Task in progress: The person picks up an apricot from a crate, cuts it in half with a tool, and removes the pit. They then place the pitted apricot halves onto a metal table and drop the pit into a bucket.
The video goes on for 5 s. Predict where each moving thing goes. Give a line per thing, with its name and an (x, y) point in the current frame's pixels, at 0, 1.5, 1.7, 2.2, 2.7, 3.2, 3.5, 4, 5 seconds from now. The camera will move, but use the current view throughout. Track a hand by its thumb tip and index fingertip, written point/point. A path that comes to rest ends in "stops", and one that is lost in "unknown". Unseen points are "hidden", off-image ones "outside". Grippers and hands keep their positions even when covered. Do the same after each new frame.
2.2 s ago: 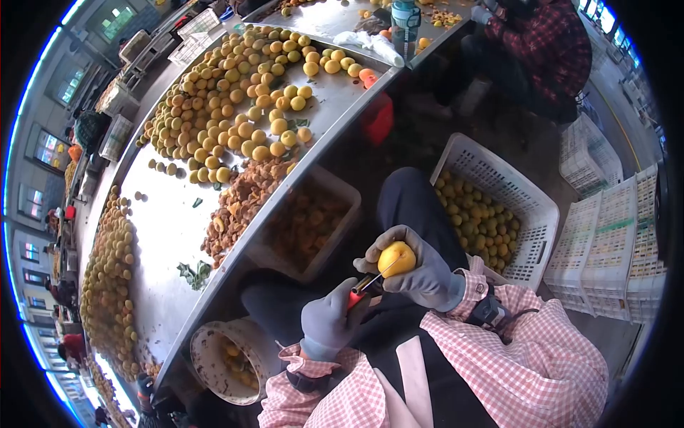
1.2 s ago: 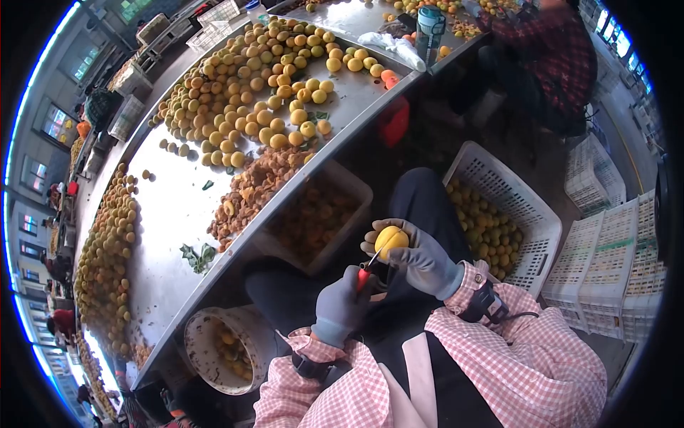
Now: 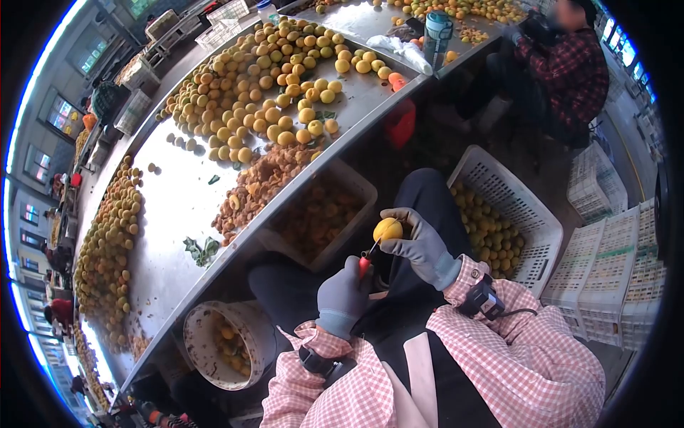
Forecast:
red-handled curved pitting knife: (366, 259) (351, 248) (369, 247) (363, 252) (366, 262) (333, 236) (356, 240) (343, 236) (360, 248)
yellow apricot: (388, 232) (386, 249) (383, 260) (385, 254) (383, 252) (365, 246) (375, 243) (379, 245) (376, 253)
left hand: (370, 268)/(357, 269) (378, 268)/(362, 242) (395, 277)/(367, 231) (399, 267)/(387, 229) (395, 264)/(379, 214) (361, 239)/(365, 213) (377, 240)/(365, 215) (368, 239)/(373, 210) (390, 263)/(359, 206)
right hand: (386, 245)/(383, 218) (392, 222)/(377, 234) (381, 240)/(372, 242) (381, 249)/(385, 221) (374, 248)/(382, 214) (366, 238)/(369, 220) (367, 231)/(370, 223) (377, 230)/(390, 217) (378, 220)/(364, 231)

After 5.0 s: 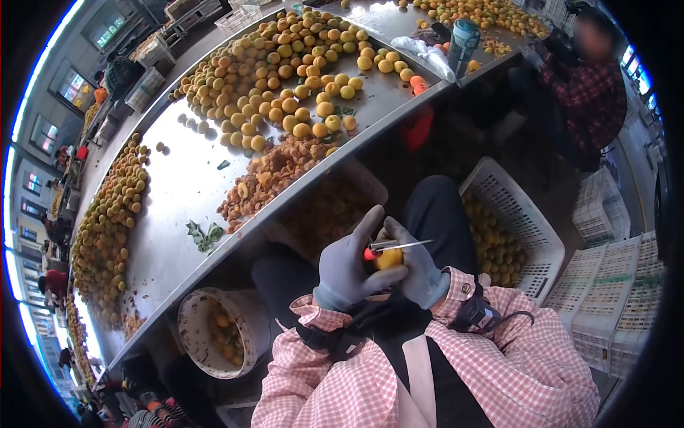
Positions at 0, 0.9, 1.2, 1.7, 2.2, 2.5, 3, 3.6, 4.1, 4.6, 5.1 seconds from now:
red-handled curved pitting knife: (373, 251) (359, 236) (365, 240) (344, 218) (383, 246) (378, 241) (350, 226) (351, 213) (319, 256) (354, 253) (341, 249)
yellow apricot: (388, 258) (376, 237) (391, 241) (376, 233) (393, 236) (397, 237) (387, 238) (380, 228) (399, 243) (383, 251) (384, 240)
left hand: (402, 269)/(377, 209) (382, 243)/(370, 215) (399, 251)/(387, 209) (365, 222)/(374, 205) (402, 247)/(386, 211) (399, 243)/(394, 214) (376, 224)/(385, 201) (367, 211)/(389, 226) (331, 255)/(345, 255) (362, 258)/(368, 257) (358, 261)/(359, 249)
right hand: (392, 225)/(376, 234) (388, 208)/(369, 212) (400, 233)/(403, 216) (384, 208)/(385, 215) (394, 218)/(384, 224) (400, 230)/(400, 227) (397, 213)/(400, 221) (379, 212)/(385, 212) (402, 228)/(393, 231) (375, 241)/(374, 243) (386, 223)/(374, 235)

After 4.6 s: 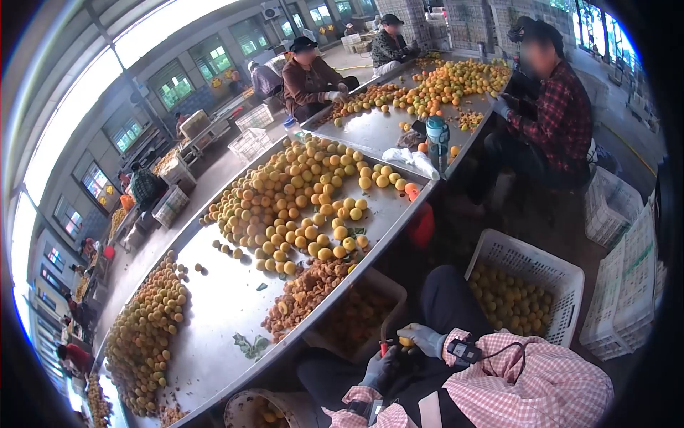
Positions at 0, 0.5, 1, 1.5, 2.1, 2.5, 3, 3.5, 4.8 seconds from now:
red-handled curved pitting knife: (384, 345) (371, 343) (325, 357) (361, 367) (360, 360) (361, 354) (372, 356) (376, 363) (352, 343)
yellow apricot: (407, 338) (406, 329) (362, 327) (386, 334) (396, 318) (401, 315) (398, 325) (389, 330) (389, 326)
left hand: (391, 347)/(397, 346) (386, 349)/(387, 341) (339, 359)/(328, 345) (371, 368)/(356, 349) (373, 362)/(362, 347) (377, 358)/(367, 340) (383, 360)/(370, 340) (383, 365)/(371, 349) (369, 348)/(364, 339)
right hand: (399, 332)/(399, 334) (405, 315)/(397, 327) (360, 339)/(350, 314) (390, 339)/(374, 321) (405, 306)/(387, 304) (409, 302)/(389, 307) (397, 343)/(385, 316) (388, 350)/(379, 326) (392, 312)/(383, 324)

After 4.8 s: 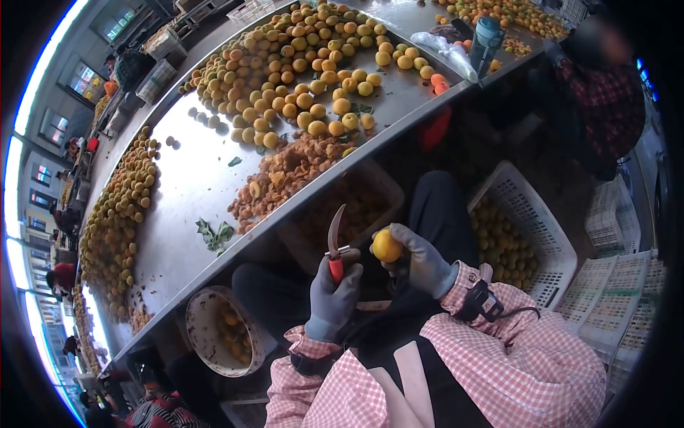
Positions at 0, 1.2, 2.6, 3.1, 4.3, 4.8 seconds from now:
red-handled curved pitting knife: (335, 258) (349, 240) (363, 285) (362, 279) (356, 257) (350, 252)
yellow apricot: (387, 245) (372, 258) (388, 256) (383, 255) (373, 236) (363, 230)
left hand: (355, 269)/(350, 254) (369, 257)/(365, 237) (372, 293)/(364, 272) (370, 286)/(365, 269) (359, 261)/(344, 225) (362, 266)/(339, 222)
right hand: (396, 228)/(380, 240) (372, 234)/(371, 238) (376, 279)/(378, 241) (374, 273)/(372, 237) (357, 244)/(367, 224) (350, 238)/(353, 223)

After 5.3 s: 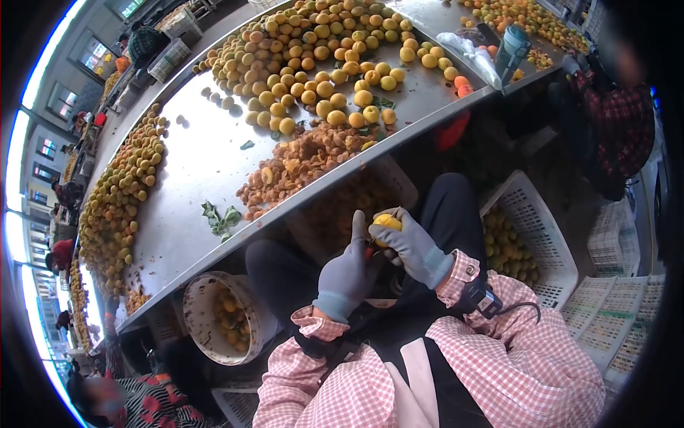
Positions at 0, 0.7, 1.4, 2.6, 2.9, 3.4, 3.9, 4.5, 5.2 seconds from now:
red-handled curved pitting knife: (369, 248) (382, 269) (354, 243) (358, 254) (340, 255) (331, 251) (346, 255) (345, 261) (330, 255)
yellow apricot: (386, 229) (402, 247) (396, 229) (370, 255) (362, 261) (381, 220) (394, 238) (401, 281) (388, 289)
left hand: (376, 259)/(354, 214) (400, 278)/(386, 222) (374, 248)/(363, 216) (381, 252)/(357, 231) (355, 250)/(348, 233) (331, 236)/(352, 228) (358, 242)/(361, 231) (353, 250)/(375, 251) (321, 231)/(335, 215)
right hand: (373, 227)/(380, 221) (394, 260)/(390, 223) (403, 229)/(391, 220) (378, 254)/(369, 252) (372, 252)/(364, 249) (378, 213)/(368, 210) (398, 230)/(390, 224) (398, 266)/(384, 268) (373, 295)/(370, 274)

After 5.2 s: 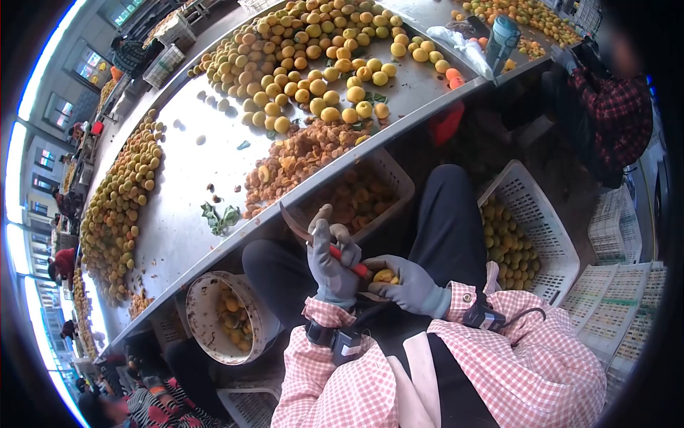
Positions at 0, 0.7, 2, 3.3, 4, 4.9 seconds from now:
red-handled curved pitting knife: (326, 247) (326, 256) (321, 266) (305, 269) (311, 265) (309, 265)
yellow apricot: (386, 279) (382, 303) (382, 283) (391, 271) (387, 281) (386, 287)
left hand: (316, 223)/(330, 208) (325, 242)/(352, 228) (340, 250)/(358, 243) (302, 251)/(325, 244) (315, 250)/(336, 243) (313, 245)/(331, 238)
right hand: (371, 286)/(367, 265) (375, 287)/(362, 294) (372, 295)/(371, 274) (383, 281)/(378, 258) (382, 289)/(370, 268) (376, 298)/(370, 280)

